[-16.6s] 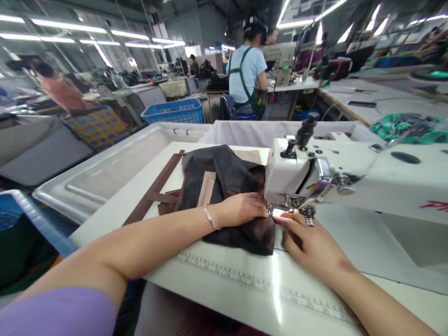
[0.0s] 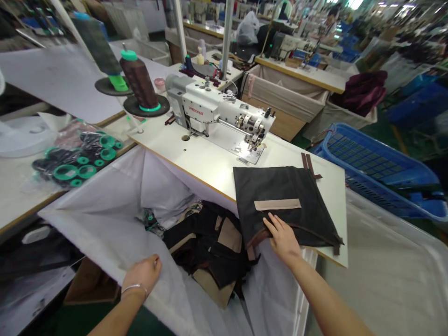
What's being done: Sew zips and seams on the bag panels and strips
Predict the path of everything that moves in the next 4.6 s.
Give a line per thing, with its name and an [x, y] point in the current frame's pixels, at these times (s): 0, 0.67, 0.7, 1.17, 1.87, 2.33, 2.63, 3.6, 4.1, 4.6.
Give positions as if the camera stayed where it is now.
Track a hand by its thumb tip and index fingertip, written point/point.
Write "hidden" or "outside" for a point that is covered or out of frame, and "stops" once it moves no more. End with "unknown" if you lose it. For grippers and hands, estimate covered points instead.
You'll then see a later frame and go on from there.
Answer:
black bag panel with tan strip: [283, 205] [264, 204] [263, 204] [248, 203] stops
black bag panel with tan strip: [217, 246] [217, 246] [217, 246] [205, 237] [191, 233] [224, 257] [271, 210] [245, 208] [245, 208] hidden
black bag panel with tan strip: hidden hidden hidden hidden hidden hidden [195, 248] [208, 255] [239, 230] [263, 210]
left hand: [159, 260]/[158, 262] [161, 255]/[159, 260] [161, 255]/[159, 260] [153, 251]/[152, 256] [148, 251]/[148, 256] [143, 262]/[142, 267] [148, 259]/[146, 266] [155, 254]/[154, 260] [154, 260]/[152, 266] [157, 254]/[156, 260]

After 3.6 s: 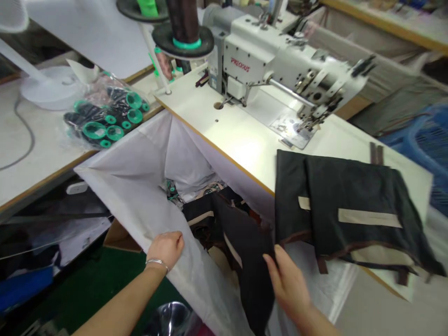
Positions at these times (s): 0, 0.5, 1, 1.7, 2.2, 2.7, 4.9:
black bag panel with tan strip: [246, 257] [287, 234] [323, 214] [323, 214] [323, 214] [323, 214] hidden
black bag panel with tan strip: hidden [229, 230] [229, 230] [211, 223] hidden hidden outside
left hand: [182, 237]/[180, 242] [182, 247]/[179, 251] [184, 237]/[182, 241] [176, 232]/[175, 237] [177, 246]/[175, 251] [184, 246]/[180, 250] [182, 252]/[179, 256]

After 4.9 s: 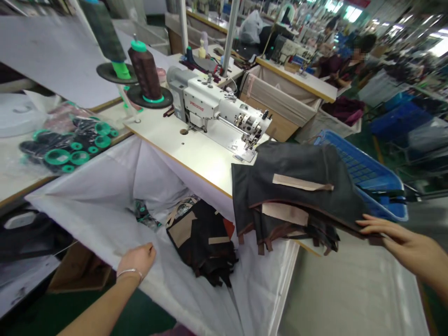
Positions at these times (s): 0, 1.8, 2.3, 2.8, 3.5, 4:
black bag panel with tan strip: hidden [278, 197] [266, 197] [254, 198] hidden hidden
black bag panel with tan strip: hidden [208, 239] [208, 239] [208, 239] [203, 232] [192, 221]
left hand: [153, 249]/[150, 254] [153, 243]/[150, 250] [149, 243]/[147, 249] [150, 243]/[147, 249] [157, 237]/[156, 240] [155, 237]/[155, 240]
right hand: [377, 235]/[363, 234] [262, 175]/[275, 165] unknown

